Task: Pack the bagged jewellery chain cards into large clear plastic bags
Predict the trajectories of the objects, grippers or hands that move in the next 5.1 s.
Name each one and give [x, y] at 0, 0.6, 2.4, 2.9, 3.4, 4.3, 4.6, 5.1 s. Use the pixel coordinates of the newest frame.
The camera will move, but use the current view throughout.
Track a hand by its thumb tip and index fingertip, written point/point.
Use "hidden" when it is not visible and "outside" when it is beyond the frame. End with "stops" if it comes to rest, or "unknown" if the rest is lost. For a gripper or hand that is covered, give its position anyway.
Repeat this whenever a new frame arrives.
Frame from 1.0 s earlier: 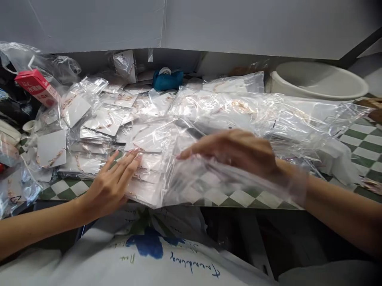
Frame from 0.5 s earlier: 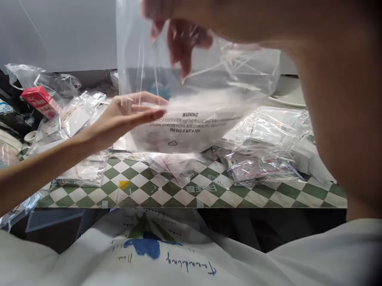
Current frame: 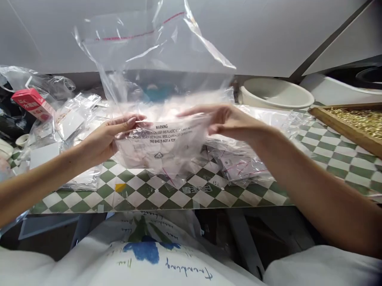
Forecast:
large clear plastic bag filled with jewellery cards: [162, 135] [163, 158] [159, 153] [153, 159] [156, 161] [157, 167] [154, 168] [154, 164]
left hand: [138, 119]/[145, 119] [130, 106]/[132, 105] [120, 103]/[119, 98] [112, 105]/[118, 111] [118, 144]/[112, 144] [100, 122]/[113, 146] [112, 146]/[112, 145] [115, 145]/[113, 135]
right hand: [192, 127]/[184, 119] [197, 92]/[198, 92] unknown

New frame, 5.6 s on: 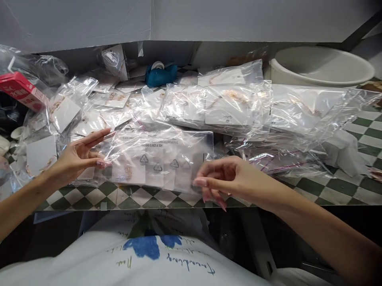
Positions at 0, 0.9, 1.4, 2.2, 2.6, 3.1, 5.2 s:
large clear plastic bag filled with jewellery cards: [158, 161] [160, 160] [157, 156] [151, 159] [162, 167] [207, 64] hidden
left hand: [110, 162]/[111, 131] [108, 168]/[110, 132] [149, 162]/[151, 134] [137, 176]/[131, 136] [151, 201]/[155, 156] [152, 114]/[149, 98] [177, 74]/[174, 76]
right hand: [193, 183]/[198, 187] [187, 181]/[204, 189] [152, 172]/[154, 132] [168, 172]/[165, 137] [177, 155]/[175, 127] [255, 27]/[218, 35] outside

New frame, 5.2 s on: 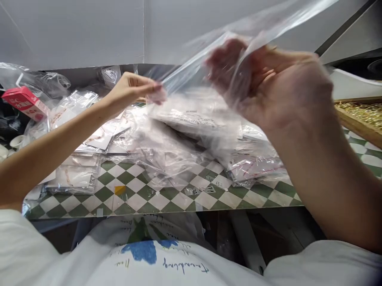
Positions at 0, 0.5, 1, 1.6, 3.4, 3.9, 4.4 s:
large clear plastic bag with warning print: [206, 99] [197, 76] [166, 111] [159, 144] [168, 158] stops
bagged white jewellery chain cards: hidden hidden hidden hidden hidden [200, 150] [225, 144]
bagged white card with gold chain: hidden hidden hidden hidden [141, 158] [130, 156] hidden
left hand: [167, 95]/[165, 95] [155, 45]/[148, 60] [115, 106]/[115, 106] [109, 145]/[103, 132] [176, 138]/[163, 124] [134, 135]/[129, 137] [148, 98]/[127, 81]

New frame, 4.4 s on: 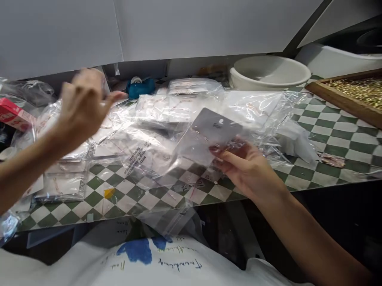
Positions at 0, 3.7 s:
large clear plastic bag with warning print: [152, 155] [163, 158]
bagged white jewellery chain cards: [208, 137] [107, 171]
left hand: [126, 98]/[104, 83] [88, 150]/[77, 158]
right hand: [206, 147]/[210, 140] [118, 161]/[129, 168]

